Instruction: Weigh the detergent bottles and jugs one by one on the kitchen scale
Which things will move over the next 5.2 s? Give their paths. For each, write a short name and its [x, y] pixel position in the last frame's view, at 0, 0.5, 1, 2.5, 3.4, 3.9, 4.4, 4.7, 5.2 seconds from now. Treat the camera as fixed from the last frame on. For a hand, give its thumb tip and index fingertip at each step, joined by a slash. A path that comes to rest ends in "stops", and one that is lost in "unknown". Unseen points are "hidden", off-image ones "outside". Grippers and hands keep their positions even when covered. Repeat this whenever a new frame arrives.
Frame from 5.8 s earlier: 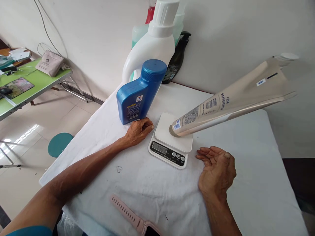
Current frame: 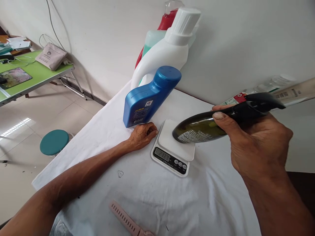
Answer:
dark green pump bottle: [221, 123] [215, 122] [217, 124] [217, 124] [237, 85] [232, 86] [227, 87] stops
right hand: [212, 114]/[218, 109] [241, 123]/[242, 114] [230, 158]/[214, 156] [212, 144]/[242, 126] [208, 90]/[236, 86] unknown

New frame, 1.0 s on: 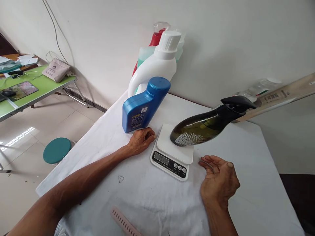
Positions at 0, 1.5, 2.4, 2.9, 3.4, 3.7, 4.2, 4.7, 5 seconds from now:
dark green pump bottle: [209, 125] [209, 125] [227, 89] [222, 90] [216, 91] stops
blue plastic bottle: [144, 107] [144, 107] [144, 107] [144, 107] [144, 107] [141, 108] [146, 109] [188, 94] [219, 121]
right hand: [226, 158]/[212, 158] [204, 144]/[231, 127] [202, 94]/[227, 90] unknown

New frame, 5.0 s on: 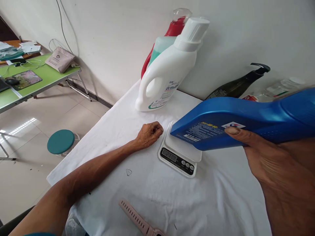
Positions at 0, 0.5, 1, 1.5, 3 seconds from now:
blue plastic bottle: [241, 121] [236, 127] [240, 126] stops
right hand: [217, 127]/[264, 108] [217, 130]/[259, 111] [284, 164]/[257, 164] [233, 171]/[218, 172] [226, 136]/[238, 128]

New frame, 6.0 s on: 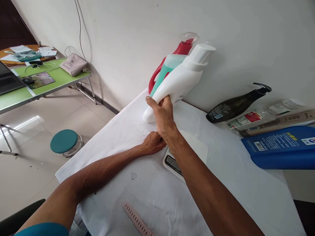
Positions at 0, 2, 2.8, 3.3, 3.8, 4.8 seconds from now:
white jug with green label: [176, 83] hidden hidden [248, 126] stops
left hand: [166, 140]/[160, 142] [168, 140]/[167, 143] stops

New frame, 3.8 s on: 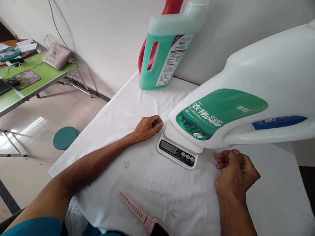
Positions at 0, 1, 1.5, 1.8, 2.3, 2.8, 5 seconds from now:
white jug with green label: [249, 95] [249, 95] [249, 95] [249, 95] [249, 95] [270, 91] [272, 126]
right hand: [229, 151]/[224, 155] [224, 150]/[220, 154] [224, 150]/[220, 155] [224, 149]/[221, 154] [240, 152]/[237, 156] outside/[295, 125] unknown

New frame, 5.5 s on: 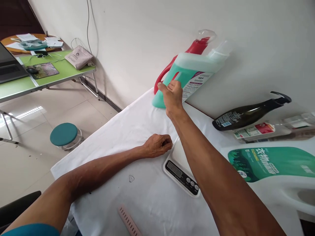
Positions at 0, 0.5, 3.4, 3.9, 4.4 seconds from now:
translucent green detergent jug: [190, 75] hidden hidden hidden [255, 138]

